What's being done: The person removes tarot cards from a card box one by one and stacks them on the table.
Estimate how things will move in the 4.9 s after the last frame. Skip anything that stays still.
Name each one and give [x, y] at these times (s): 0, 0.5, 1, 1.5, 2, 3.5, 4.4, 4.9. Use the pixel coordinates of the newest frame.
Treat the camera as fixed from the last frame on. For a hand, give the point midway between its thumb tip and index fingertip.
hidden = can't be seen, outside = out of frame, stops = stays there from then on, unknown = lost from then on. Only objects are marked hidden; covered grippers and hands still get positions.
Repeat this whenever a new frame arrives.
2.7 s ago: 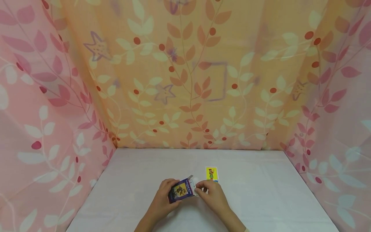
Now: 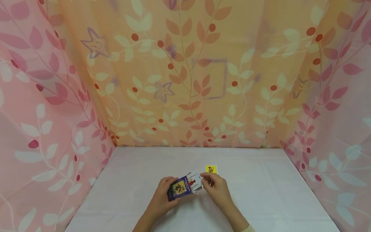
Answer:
white tarot card with red figure: [192, 182] [194, 181] [196, 180] [200, 179] [203, 178] [213, 171] stops
right hand: [200, 179] [204, 177] [208, 175] [211, 173] [214, 171] [217, 160] [214, 161] [213, 163]

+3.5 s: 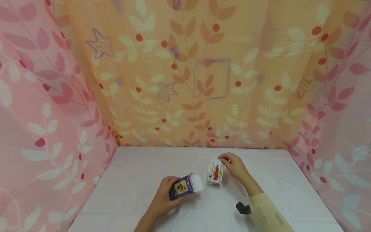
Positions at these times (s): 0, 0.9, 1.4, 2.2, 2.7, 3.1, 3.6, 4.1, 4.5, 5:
right hand: [220, 160] [217, 161] [216, 163] [215, 165] [215, 166] [216, 164] [218, 164] [219, 167] [216, 172] [211, 176]

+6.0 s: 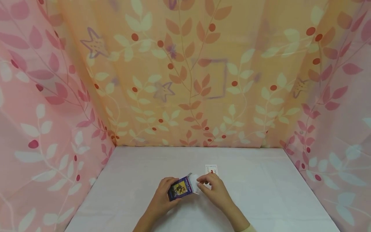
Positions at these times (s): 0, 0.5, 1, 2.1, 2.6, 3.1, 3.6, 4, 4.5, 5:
white tarot card with blue figure and red wings: hidden hidden hidden [193, 185] [194, 184] [195, 183] [195, 181] [197, 180] [200, 178] [203, 177]
right hand: [196, 184] [194, 188] [193, 189] [195, 188] [197, 186] [200, 183] [203, 180] [206, 178] [210, 175] [213, 172]

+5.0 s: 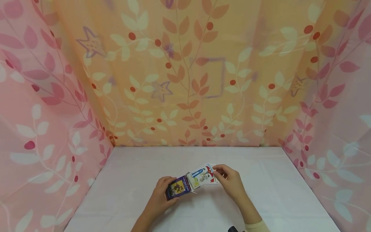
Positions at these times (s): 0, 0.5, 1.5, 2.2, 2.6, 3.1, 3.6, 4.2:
white tarot card with blue figure and red wings: [202, 177] [206, 174] [210, 171] [210, 172] stops
right hand: [212, 172] [217, 168] [216, 160] [212, 161] [212, 162] stops

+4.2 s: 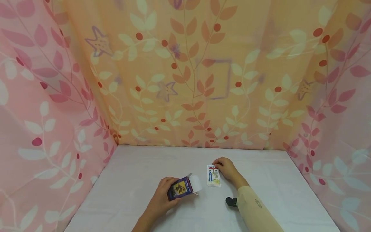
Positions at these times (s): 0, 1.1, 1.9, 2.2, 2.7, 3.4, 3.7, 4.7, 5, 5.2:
right hand: [213, 166] [214, 164] [215, 166] [215, 168] [212, 174] [209, 178] [206, 180] [196, 188] stops

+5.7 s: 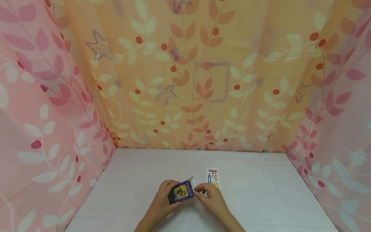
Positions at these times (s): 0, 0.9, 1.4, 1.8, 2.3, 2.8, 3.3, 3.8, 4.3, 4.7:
dark tarot card with striped sword pattern: hidden [193, 188] [193, 187] [194, 186] [194, 185] [196, 184] [199, 181] [202, 181] [203, 182] [208, 179]
right hand: [193, 193] [195, 192] [197, 191] [198, 189] [200, 186] [204, 182] [209, 178] [211, 176] [214, 174] [218, 171]

